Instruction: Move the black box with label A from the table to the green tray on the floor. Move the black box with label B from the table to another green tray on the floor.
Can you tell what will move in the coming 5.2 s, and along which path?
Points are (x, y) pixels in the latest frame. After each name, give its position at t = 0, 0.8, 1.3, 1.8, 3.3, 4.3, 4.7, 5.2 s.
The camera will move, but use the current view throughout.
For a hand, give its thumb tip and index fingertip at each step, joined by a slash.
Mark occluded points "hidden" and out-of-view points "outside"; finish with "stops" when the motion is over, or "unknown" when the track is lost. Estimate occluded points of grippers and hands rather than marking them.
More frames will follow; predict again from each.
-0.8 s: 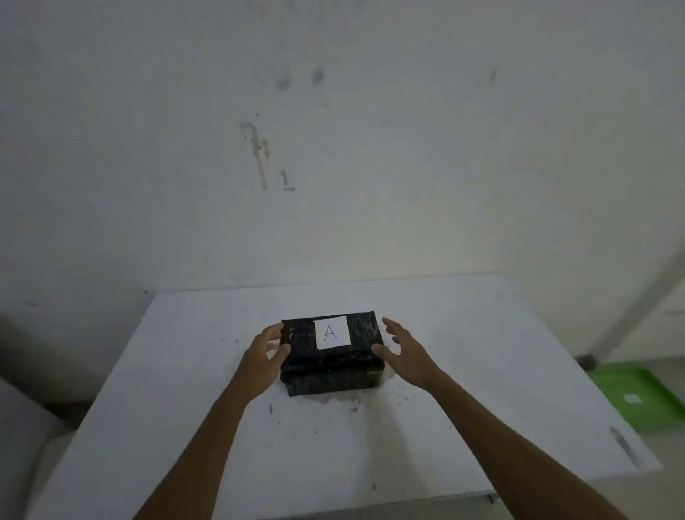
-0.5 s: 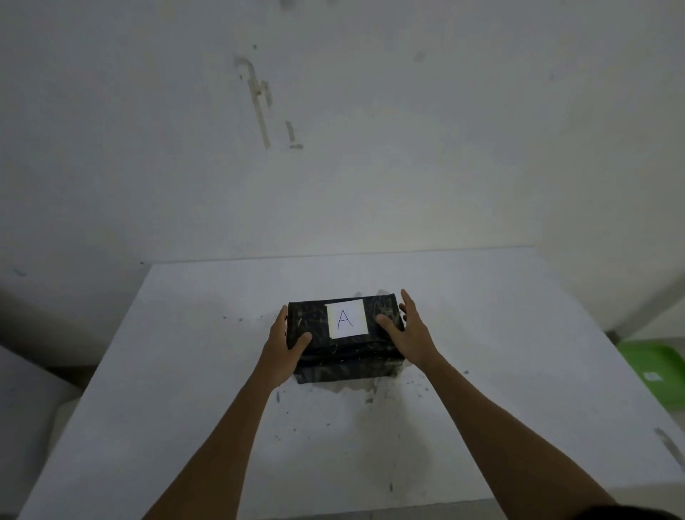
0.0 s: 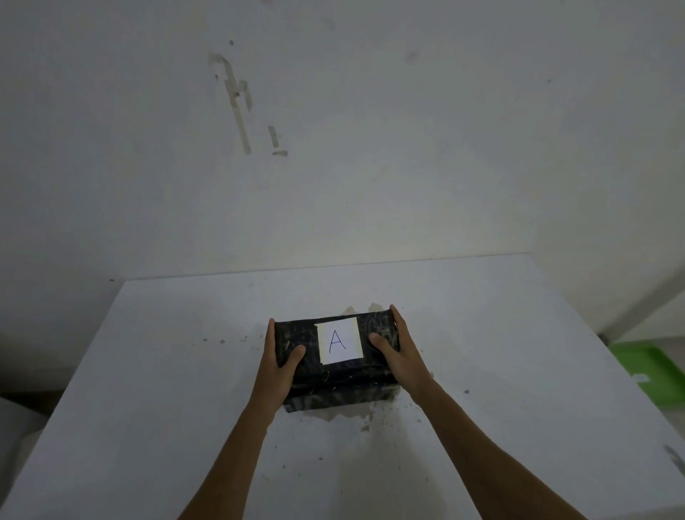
black box labeled A: (337, 345) (508, 435) outside outside (533, 373) (525, 379) stops
left hand: (303, 344)/(273, 317) (453, 409)/(432, 362) outside/(649, 369) outside/(682, 303) (520, 369)/(502, 363) (549, 335)/(542, 331) (626, 268)/(601, 259) (632, 368)/(594, 350)
right hand: (372, 332)/(391, 307) (573, 431)/(588, 394) outside outside (549, 369)/(550, 359) (577, 332)/(569, 325) (655, 261)/(629, 248) (655, 322)/(610, 297)

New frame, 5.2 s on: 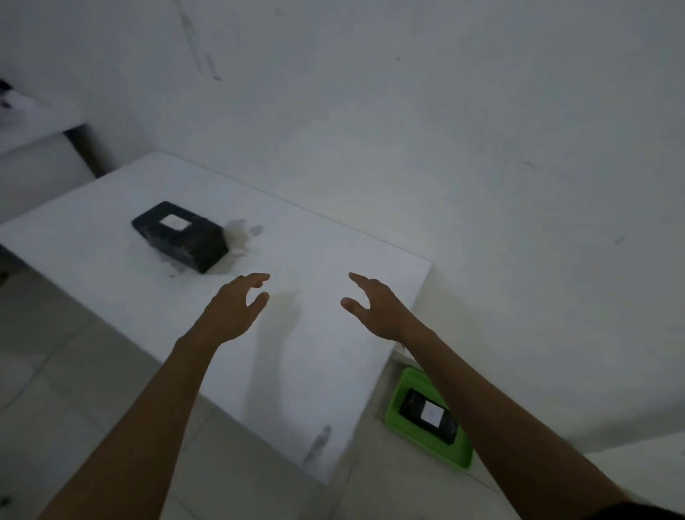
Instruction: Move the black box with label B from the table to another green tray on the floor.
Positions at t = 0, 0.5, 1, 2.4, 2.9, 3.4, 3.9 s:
black box labeled B: (181, 235) (181, 235) (181, 235) (192, 239) (210, 280) (310, 430) outside
left hand: (265, 296)/(265, 278) (105, 270)/(114, 256) (114, 219)/(125, 210) (169, 212)/(178, 195) (190, 243)/(203, 223) (289, 369)/(311, 340) (526, 482)/(541, 442)
right hand: (344, 299)/(353, 274) (192, 267)/(214, 246) (180, 235)/(206, 223) (199, 228)/(224, 225) (217, 283)/(244, 279) (336, 473)/(382, 475) outside

